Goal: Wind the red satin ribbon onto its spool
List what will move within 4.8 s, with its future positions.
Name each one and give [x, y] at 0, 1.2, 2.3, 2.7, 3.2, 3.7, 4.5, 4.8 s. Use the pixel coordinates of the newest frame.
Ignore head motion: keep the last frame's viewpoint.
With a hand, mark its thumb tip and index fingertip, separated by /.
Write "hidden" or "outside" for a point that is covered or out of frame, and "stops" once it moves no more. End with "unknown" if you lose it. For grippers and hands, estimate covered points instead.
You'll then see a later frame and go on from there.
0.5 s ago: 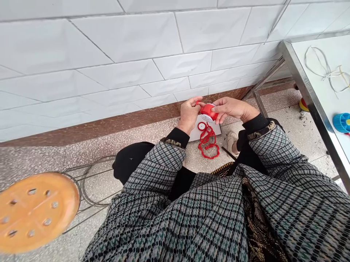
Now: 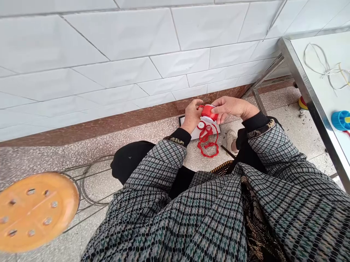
white spool of red ribbon: [209, 114] [208, 110] [214, 104] [215, 102] [226, 72] [189, 107] [179, 107] [172, 104]
red satin ribbon: [208, 138] [207, 137] [207, 139] [206, 135] [224, 137] [209, 139] [207, 134] [207, 133]
left hand: [204, 110]/[204, 105] [202, 107]/[200, 96] [207, 107]/[210, 98] [205, 97]/[209, 106] [212, 159]/[210, 159] [181, 116]/[178, 84] [185, 115]/[186, 101] [178, 111]/[178, 100]
right hand: [206, 115]/[209, 117] [207, 114]/[210, 116] [212, 97]/[210, 103] [211, 97]/[218, 104] [229, 61]/[221, 71] [195, 104]/[191, 109] [192, 99]/[194, 103] [194, 114]/[199, 112]

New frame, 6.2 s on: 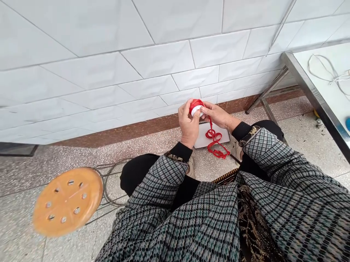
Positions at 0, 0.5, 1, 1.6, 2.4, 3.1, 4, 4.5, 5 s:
white spool of red ribbon: [197, 109] [201, 112] [205, 120] [199, 122] [196, 121] [197, 118] [193, 120] [184, 121] [186, 125]
left hand: [198, 109]/[193, 98] [196, 111]/[197, 102] [202, 117]/[202, 109] [198, 116]/[199, 111] [197, 116]/[197, 113] [200, 117]/[200, 112] [193, 122]/[190, 111] [184, 108]/[190, 105] [175, 118]/[183, 113]
right hand: [196, 107]/[196, 106] [206, 108]/[207, 114] [210, 106]/[214, 111] [206, 122]/[204, 116] [205, 110]/[204, 111] [201, 117]/[199, 111] [182, 108]/[195, 119] [184, 115]/[184, 115] [192, 132]/[182, 117]

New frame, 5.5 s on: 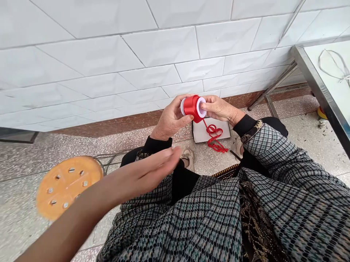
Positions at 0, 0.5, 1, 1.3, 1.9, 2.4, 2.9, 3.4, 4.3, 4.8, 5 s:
white spool of red ribbon: [193, 107] [197, 109] [201, 101] [202, 108] [208, 126] [208, 131] [207, 120] [203, 107] [207, 102] [209, 102] [209, 106]
red satin ribbon: [213, 134] [212, 133] [212, 132] [213, 132] [215, 142] [216, 144] [213, 138] [213, 133] [210, 131] stops
left hand: [193, 118]/[192, 98] [183, 98]/[195, 96] [177, 98]/[193, 94] [195, 113]/[200, 96] [203, 130]/[209, 119] [205, 130]/[206, 129] [202, 119]/[207, 105] [205, 116]/[204, 97] [201, 104]/[207, 104] [195, 96]/[202, 106] [201, 101]/[199, 107]
right hand: [198, 104]/[195, 109] [195, 103]/[195, 104] [196, 101]/[195, 103] [197, 110]/[197, 110] [204, 130]/[204, 129] [202, 131]/[204, 131] unknown

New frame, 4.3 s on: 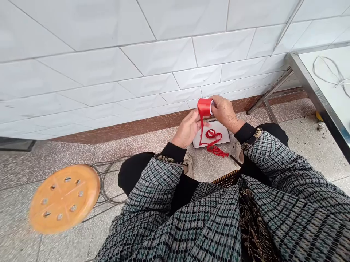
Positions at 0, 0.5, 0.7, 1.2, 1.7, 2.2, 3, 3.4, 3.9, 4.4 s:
white spool of red ribbon: [205, 108] [208, 108] [207, 112] [206, 121] [213, 111] [214, 108] [216, 102] [215, 105] [215, 105] [211, 105]
left hand: [199, 111]/[205, 110] [193, 103]/[200, 113] [199, 108]/[197, 113] [197, 106]/[195, 111] [207, 113]/[199, 119] [206, 110]/[204, 115] [215, 117]/[217, 122] [209, 111]/[211, 113] [219, 115]/[217, 122] [215, 113]/[209, 120]
right hand: [213, 104]/[206, 101] [214, 105]/[210, 102] [212, 108]/[209, 106] [211, 119]/[203, 117] [218, 108]/[213, 104] [220, 106]/[214, 102] [214, 103]/[212, 99] [216, 106]/[210, 103] [213, 109]/[212, 109] [209, 109]/[208, 110]

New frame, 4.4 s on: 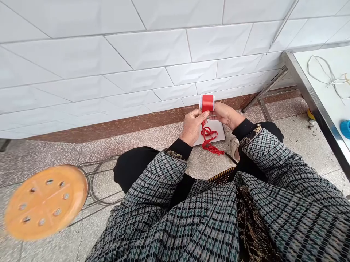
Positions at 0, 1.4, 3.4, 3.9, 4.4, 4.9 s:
white spool of red ribbon: [207, 103] [206, 107] outside hidden hidden hidden
red satin ribbon: [207, 135] [208, 135] [195, 90] hidden hidden [248, 155]
left hand: [211, 111]/[205, 118] [210, 112]/[205, 115] [196, 14]/outside unknown
right hand: [204, 107]/[204, 108] [209, 106]/[198, 102] unknown

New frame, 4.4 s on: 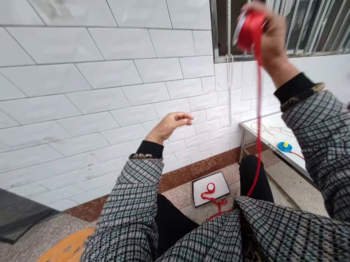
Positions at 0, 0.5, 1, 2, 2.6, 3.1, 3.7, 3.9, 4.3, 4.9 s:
white spool of red ribbon: [210, 94] [203, 90] [204, 119] [210, 141] [209, 142] [207, 144] [206, 148] [204, 147] [205, 150] [208, 147]
red satin ribbon: [196, 139] [209, 147] [204, 157] [206, 169] [207, 169] [208, 170] stops
left hand: [191, 121]/[191, 119] [192, 90]/[203, 100] [200, 118]/[199, 124] [203, 145]/[199, 150] [206, 146]/[207, 151] [206, 145]/[207, 153] [207, 149]/[204, 156] stops

